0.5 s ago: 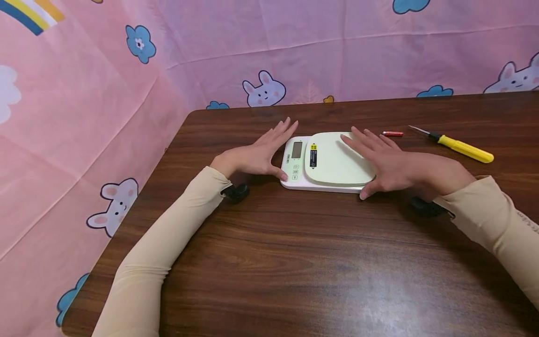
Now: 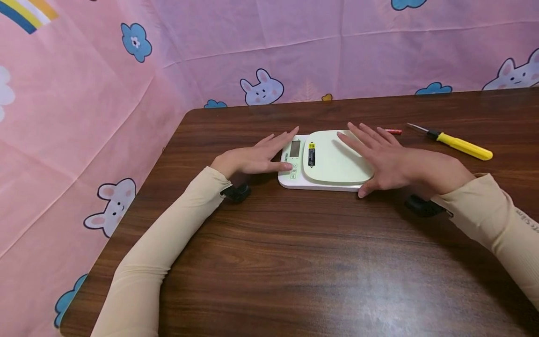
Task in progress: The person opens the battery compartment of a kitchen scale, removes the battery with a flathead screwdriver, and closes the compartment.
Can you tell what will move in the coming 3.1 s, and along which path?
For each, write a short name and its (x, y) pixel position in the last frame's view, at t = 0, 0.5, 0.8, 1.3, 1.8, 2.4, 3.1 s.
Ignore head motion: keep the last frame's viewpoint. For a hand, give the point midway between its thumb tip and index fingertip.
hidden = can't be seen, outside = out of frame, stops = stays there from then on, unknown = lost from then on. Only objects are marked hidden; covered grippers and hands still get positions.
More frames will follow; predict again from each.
white digital kitchen scale: (328, 161) (329, 161) (327, 163) (326, 165) (323, 166) (322, 167) (316, 161)
left hand: (288, 147) (286, 149) (281, 149) (288, 149) (288, 157) (281, 168) (284, 173)
right hand: (338, 164) (344, 157) (348, 151) (337, 159) (347, 140) (332, 168) (323, 168)

